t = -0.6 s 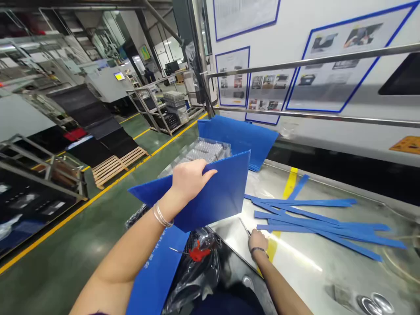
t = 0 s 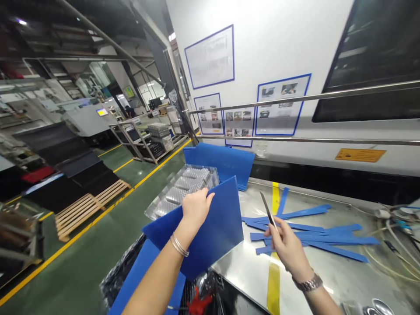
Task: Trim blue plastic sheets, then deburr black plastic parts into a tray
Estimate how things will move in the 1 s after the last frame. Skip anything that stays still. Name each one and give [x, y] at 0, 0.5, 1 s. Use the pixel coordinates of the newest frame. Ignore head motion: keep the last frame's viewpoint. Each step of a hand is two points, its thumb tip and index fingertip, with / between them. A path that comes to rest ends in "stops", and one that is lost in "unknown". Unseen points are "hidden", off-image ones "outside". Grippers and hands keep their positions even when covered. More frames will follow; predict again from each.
blue plastic sheet: [205, 229] [208, 234] [209, 237]
thin metal knife: [268, 213] [246, 188] [245, 191]
right hand: [268, 227]/[265, 222] [246, 195]/[240, 193] [242, 196]/[237, 194]

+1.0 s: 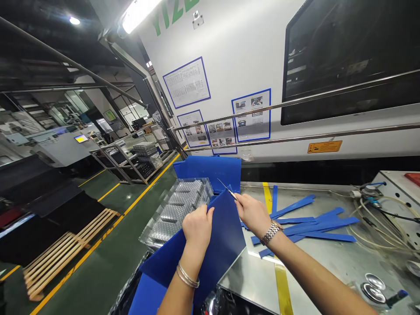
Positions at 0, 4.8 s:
blue plastic sheet: [146, 297] outside
left hand: [209, 208]/[206, 215] outside

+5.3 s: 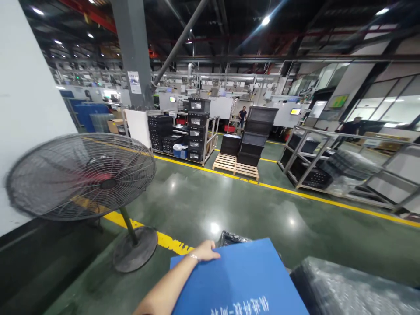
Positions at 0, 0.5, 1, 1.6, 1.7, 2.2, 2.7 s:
blue plastic sheet: [240, 284] [311, 239] outside outside outside outside outside
left hand: [218, 259]/[214, 254] outside/[312, 307] unknown

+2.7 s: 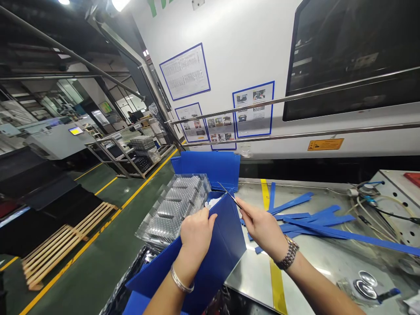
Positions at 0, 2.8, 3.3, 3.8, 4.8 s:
blue plastic sheet: [211, 252] [211, 170] stops
blue plastic sheet: [136, 305] [136, 305] outside outside outside
thin metal knife: [231, 196] [256, 261] stops
left hand: [210, 216]/[206, 221] outside outside outside outside
right hand: [243, 210]/[232, 200] [235, 211]/[237, 214] outside outside outside

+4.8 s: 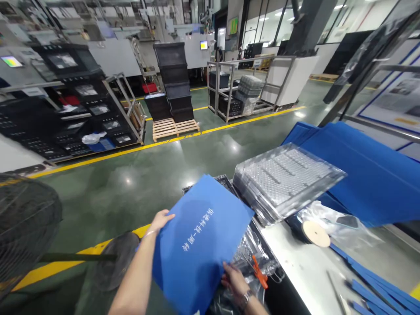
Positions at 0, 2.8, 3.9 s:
blue plastic sheet: [199, 241] [337, 233] [329, 226]
thin metal knife: [337, 296] [339, 285] outside
left hand: [180, 214]/[173, 220] outside outside
right hand: [220, 254]/[218, 256] [338, 291]/[333, 295] outside

